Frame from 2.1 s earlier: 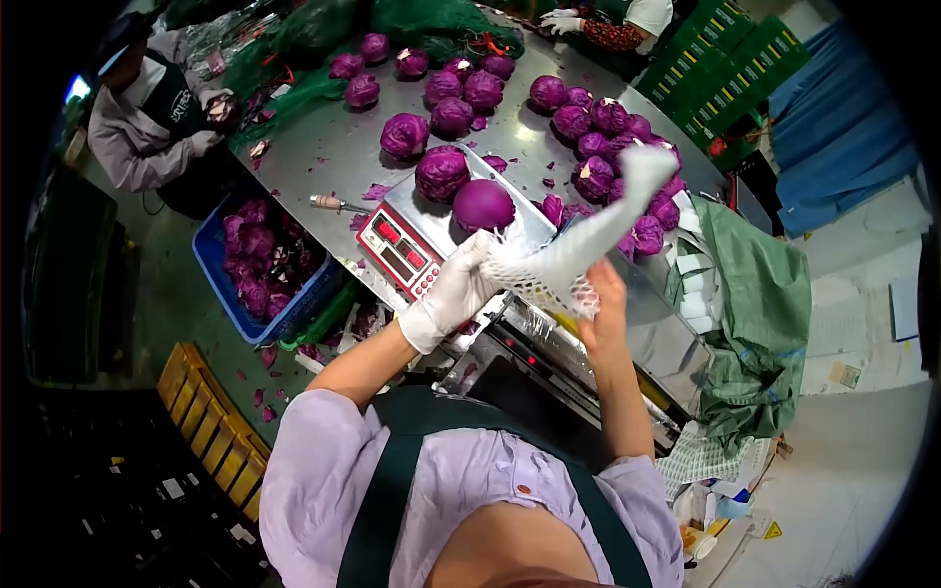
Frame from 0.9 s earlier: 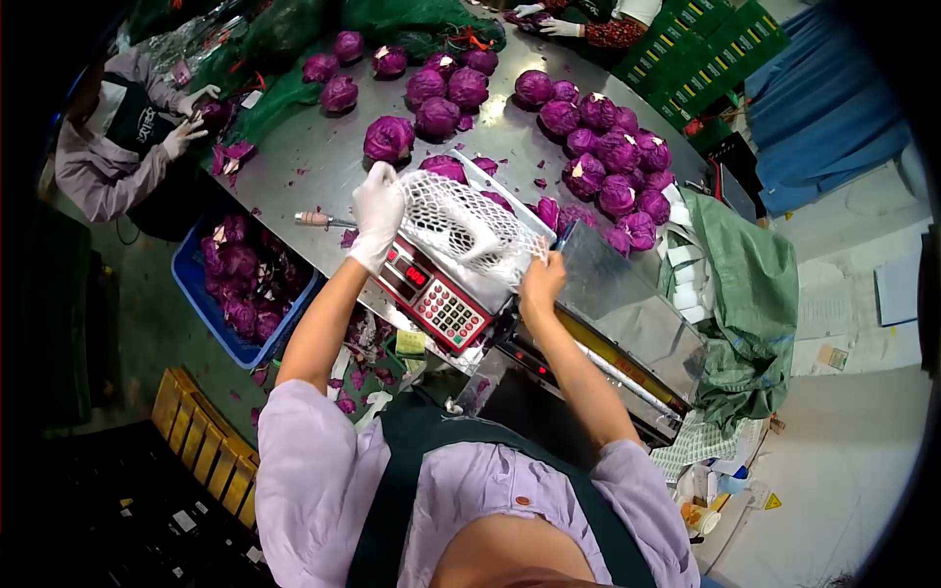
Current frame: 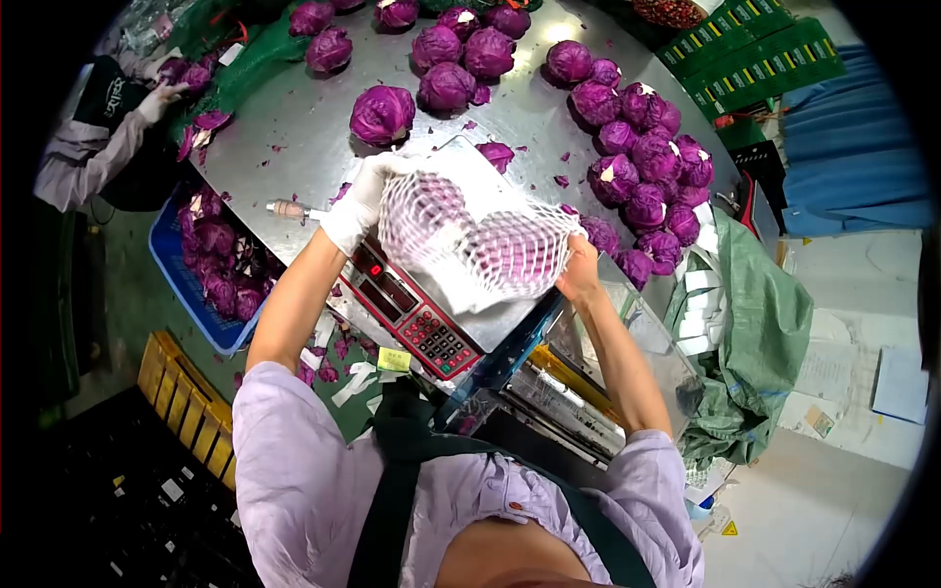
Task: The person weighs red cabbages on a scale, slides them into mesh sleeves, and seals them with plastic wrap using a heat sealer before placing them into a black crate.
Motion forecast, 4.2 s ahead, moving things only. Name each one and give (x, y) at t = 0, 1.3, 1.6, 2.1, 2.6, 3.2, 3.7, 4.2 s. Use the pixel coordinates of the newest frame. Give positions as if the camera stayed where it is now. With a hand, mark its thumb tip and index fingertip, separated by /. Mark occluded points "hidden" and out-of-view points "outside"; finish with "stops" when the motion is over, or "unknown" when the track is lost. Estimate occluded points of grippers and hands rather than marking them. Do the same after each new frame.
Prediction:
red cabbage: (423, 218) (591, 336) (665, 399) (649, 386) (650, 388) (650, 388) (650, 388) (648, 396)
red cabbage: (512, 253) (662, 325) (697, 368) (680, 346) (685, 350) (685, 350) (685, 350) (695, 367)
white foam mesh sleeve: (470, 247) (622, 325) (673, 377) (661, 365) (666, 367) (666, 367) (666, 367) (666, 377)
clear plastic wrap sheet: hidden hidden hidden hidden hidden (614, 473) (699, 355) (671, 381)
left hand: (400, 173)/(423, 173) (566, 363)/(625, 348) (654, 423)/(701, 409) (652, 422)/(680, 376) (607, 398)/(639, 386) (549, 458)/(540, 460) (753, 298)/(744, 275) (674, 387)/(661, 376)
right hand: (563, 231)/(539, 219) (643, 364)/(675, 309) (715, 360)/(706, 323) (709, 329)/(694, 308) (711, 379)/(709, 363) (641, 502)/(639, 500) (747, 363)/(739, 351) (635, 426)/(684, 389)

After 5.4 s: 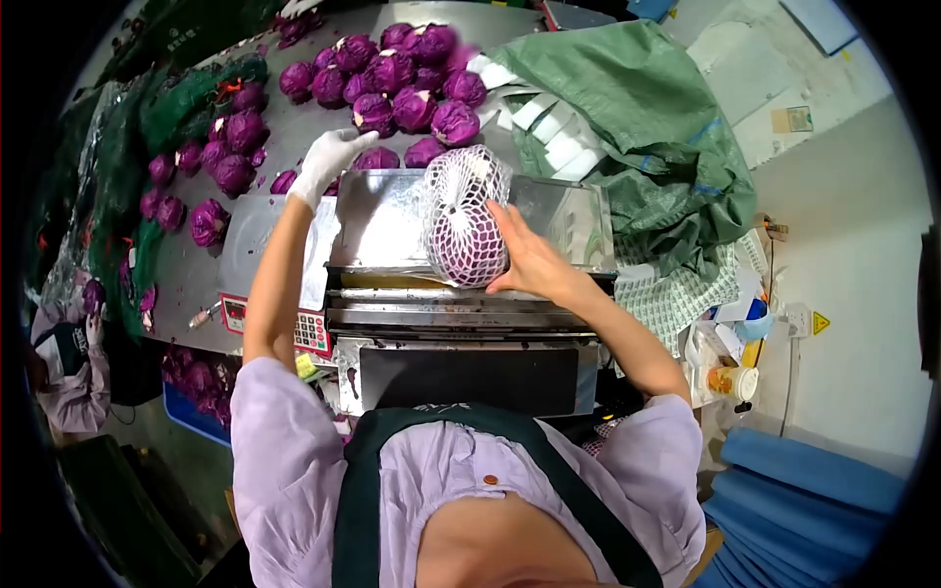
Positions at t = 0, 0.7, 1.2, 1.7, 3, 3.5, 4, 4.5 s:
red cabbage: (469, 245) (458, 454) (463, 445) (466, 445) (497, 498) (537, 517) (575, 487) (593, 515)
red cabbage: (468, 184) (449, 403) (474, 406) (472, 403) (464, 464) (525, 504) (631, 465) (624, 508)
white foam mesh sleeve: (468, 218) (455, 435) (467, 425) (467, 423) (475, 470) (516, 500) (599, 472) (607, 511)
clear plastic wrap sheet: (441, 213) (454, 411) (475, 427) (471, 422) (480, 472) (523, 504) (604, 475) (608, 511)
left hand: (388, 150)/(372, 145) (443, 506)/(432, 408) (470, 377)/(455, 409) (404, 404)/(396, 414) (489, 446)/(501, 435) (542, 471)/(563, 454) (601, 440)/(599, 439) (595, 452)/(585, 453)
right hand: (491, 291)/(493, 199) (485, 479)/(490, 418) (498, 372)/(482, 393) (543, 407)/(545, 428) (509, 390)/(514, 409) (537, 453)/(520, 448) (622, 501)/(621, 470) (612, 508)/(617, 520)

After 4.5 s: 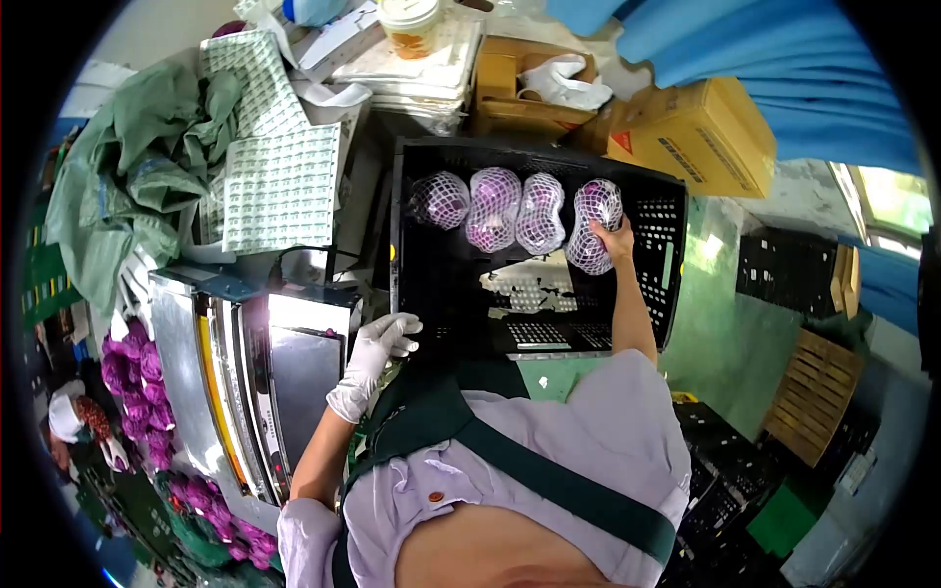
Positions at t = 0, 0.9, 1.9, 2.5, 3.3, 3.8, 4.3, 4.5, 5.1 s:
large red cabbage: hidden (249, 586) (269, 562) (250, 556) (250, 543) (259, 548) stops
trimming knife: (313, 546) (313, 546) (313, 546) (313, 546) (313, 546) (313, 546) (309, 540) (311, 546) (316, 566)
left hand: (401, 320)/(413, 319) (266, 493)/(273, 476) (277, 570)/(271, 552) (265, 563)/(252, 537) (249, 540)/(260, 549) (317, 537)/(306, 540) (316, 536)/(312, 535) (279, 552)/(274, 549) (282, 552)/(277, 552)
right hand: (586, 226)/(618, 214) (311, 458)/(304, 456) (304, 455)/(302, 451) (307, 464)/(304, 462) (309, 462)/(306, 460) (306, 461)/(304, 458) (303, 468)/(301, 463) (303, 505)/(301, 501) (295, 549)/(294, 545)

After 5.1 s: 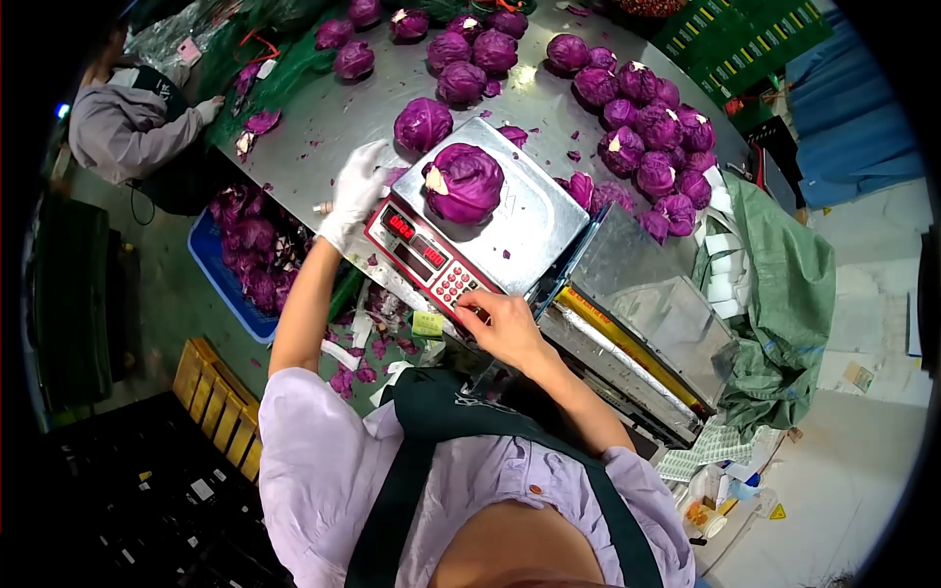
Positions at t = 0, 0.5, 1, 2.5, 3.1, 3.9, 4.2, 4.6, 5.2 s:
large red cabbage: (463, 182) (463, 182) (463, 182) (500, 172) (488, 202) (493, 207) (482, 185) (497, 188) (497, 195)
trimming knife: (326, 207) (350, 207) (515, 219) (522, 152) (605, 134) (499, 129) (587, 148) (696, 99) (287, 103)
outer cabbage leaves: hidden hidden hidden hidden (585, 133) (519, 140) (559, 185) (600, 187) (241, 316)
left hand: (390, 173)/(382, 146) (354, 244)/(347, 242) (422, 205)/(434, 133) (503, 202)/(481, 141) (477, 246)/(462, 178) (475, 241)/(473, 180) (482, 224)/(447, 169) (496, 225)/(465, 167) (391, 178)/(403, 164)
right hand: (462, 312)/(464, 307) (449, 310)/(454, 297) (503, 238)/(499, 240) (525, 172)/(537, 148) (593, 141)/(588, 146) (517, 149)/(527, 141) (583, 168)/(595, 167) (670, 138)/(686, 146) (275, 172)/(322, 125)

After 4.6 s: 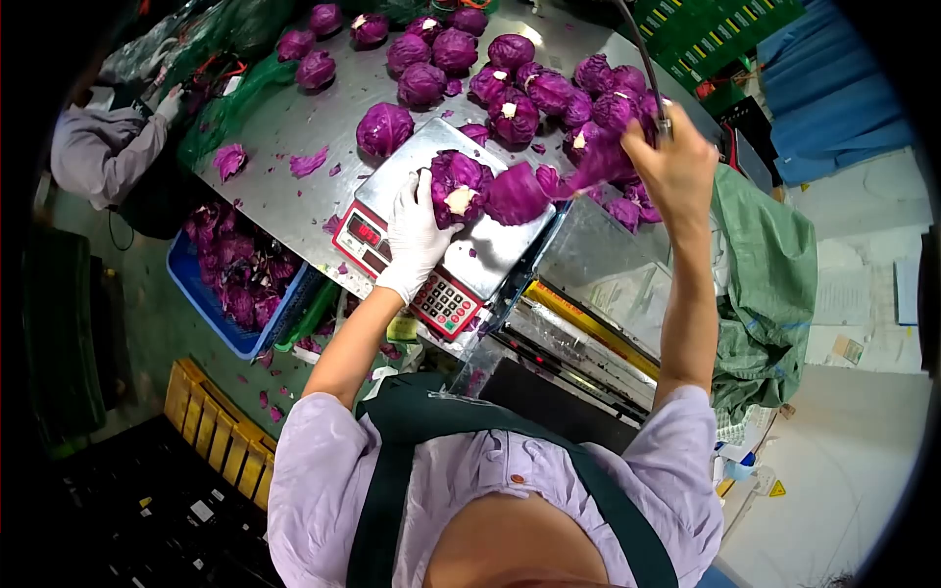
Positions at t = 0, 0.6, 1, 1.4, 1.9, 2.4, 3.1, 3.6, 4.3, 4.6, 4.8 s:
large red cabbage: (457, 188) (458, 195) (458, 195) (458, 195) (458, 195) (458, 195) (458, 195) (458, 195) (464, 214) (477, 286) (485, 340)
trimming knife: (651, 81) (236, 127) (299, 194) (324, 226) hidden hidden (328, 229) stops
outer cabbage leaves: (551, 179) (212, 337) hidden hidden hidden hidden hidden hidden hidden hidden hidden
white foam mesh sleeve: hidden hidden hidden hidden hidden (699, 233) (601, 375) (502, 355) (461, 212) (453, 331) (462, 391)
left hand: (459, 225)/(423, 169) (351, 187)/(363, 171) (361, 253)/(355, 227) (305, 252)/(311, 240) (330, 216)/(331, 212) (307, 217)/(307, 211) (604, 299)/(609, 275) (413, 269)/(453, 264) (414, 181)/(422, 188) (411, 265)/(465, 269) (416, 295)/(472, 303)
right hand: (624, 123)/(643, 129) (232, 194)/(276, 142) (335, 237)/(361, 183) (616, 218)/(616, 203) (704, 272)/(705, 271) (689, 239)/(691, 235) (603, 259)/(605, 259) (507, 313)/(511, 305) (503, 186)/(486, 194) (533, 309)/(527, 284) (526, 408)/(508, 412)

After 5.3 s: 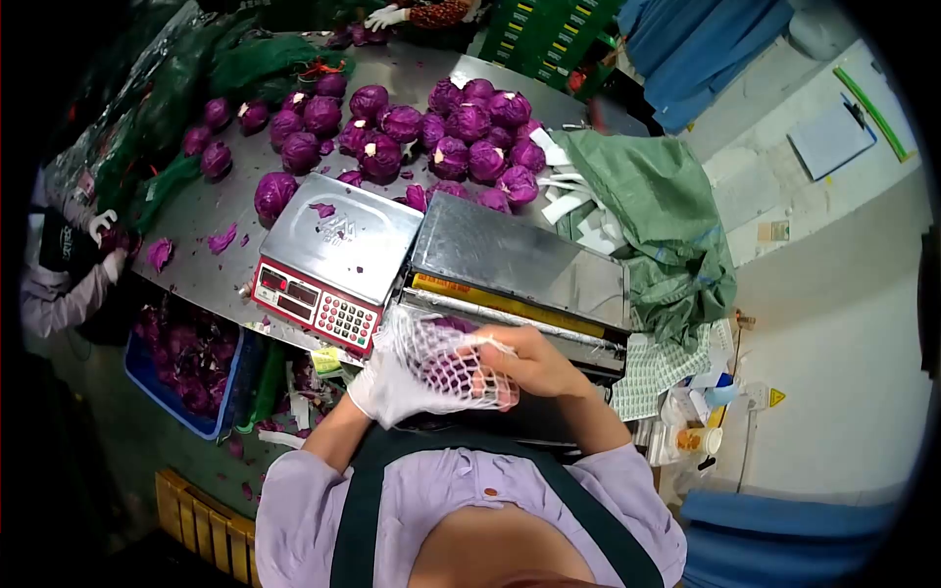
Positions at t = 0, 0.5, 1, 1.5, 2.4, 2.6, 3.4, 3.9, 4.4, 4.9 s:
large red cabbage: (444, 353) (458, 366) (531, 269) (549, 267) (549, 267) (546, 265) (500, 400) (506, 410) (529, 472) (572, 497)
white foam mesh sleeve: (437, 367) (464, 370) (545, 268) (556, 266) (556, 266) (543, 263) (494, 400) (501, 410) (517, 472) (559, 495)
clear plastic wrap sheet: hidden hidden hidden hidden (614, 234) (539, 266) (497, 394) (502, 407) (549, 466) (563, 496)
left hand: (432, 338)/(465, 357) (461, 377)/(467, 359) (504, 222)/(526, 233) (469, 223)/(462, 220) (534, 206)/(544, 200) (501, 294)/(527, 228) (471, 375)/(465, 401) (460, 369)/(447, 369) (549, 440)/(550, 441) (565, 434)/(568, 462)
right hand: (482, 347)/(459, 355) (516, 356)/(498, 363) (564, 277)/(568, 254) (574, 281)/(582, 270) (693, 266)/(683, 257) (558, 305)/(573, 246) (527, 399)/(526, 424) (554, 406)/(554, 417) (596, 430)/(611, 432) (589, 458)/(587, 450)

